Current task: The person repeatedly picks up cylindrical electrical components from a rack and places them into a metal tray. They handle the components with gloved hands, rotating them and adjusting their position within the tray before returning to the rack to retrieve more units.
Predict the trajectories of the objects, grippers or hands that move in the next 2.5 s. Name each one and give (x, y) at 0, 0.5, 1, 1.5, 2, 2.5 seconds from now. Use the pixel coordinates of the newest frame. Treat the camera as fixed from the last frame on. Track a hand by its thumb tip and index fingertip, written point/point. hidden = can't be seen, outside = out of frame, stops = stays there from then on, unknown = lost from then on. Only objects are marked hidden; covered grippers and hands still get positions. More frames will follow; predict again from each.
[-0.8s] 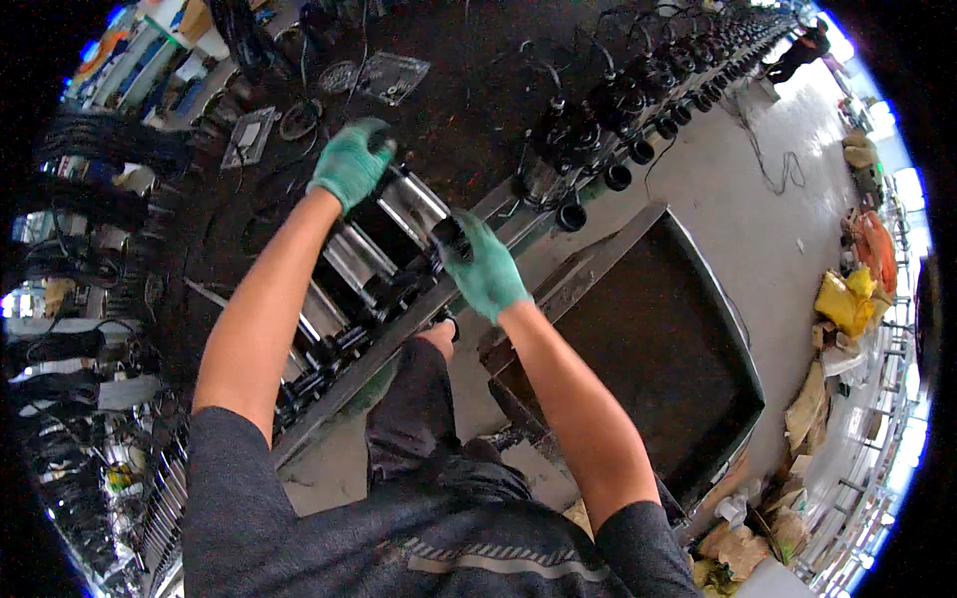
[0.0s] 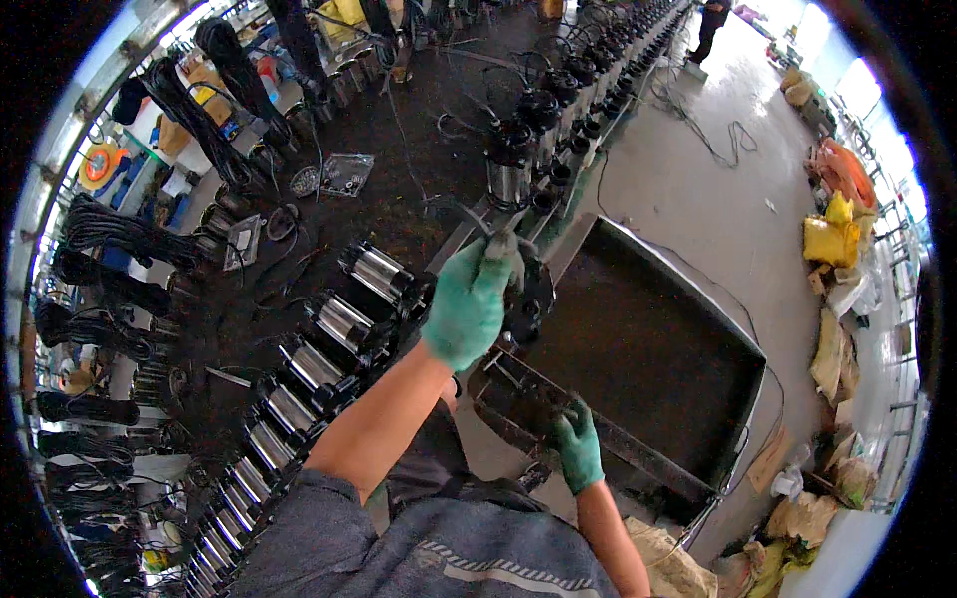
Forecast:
stainless steel cylindrical pump with black ends: (522, 293) (576, 460) (579, 444) (566, 433) stops
short metal rod: hidden hidden hidden hidden (646, 489) (622, 473)
left hand: (499, 239)/(506, 278) (511, 394)/(509, 404) (514, 400)/(502, 399) (539, 437)/(521, 402) stops
right hand: (561, 419)/(562, 404) (626, 494)/(630, 470) (624, 467)/(639, 450) (674, 526)/(686, 526) (654, 503)/(654, 495) (635, 474)/(631, 469)

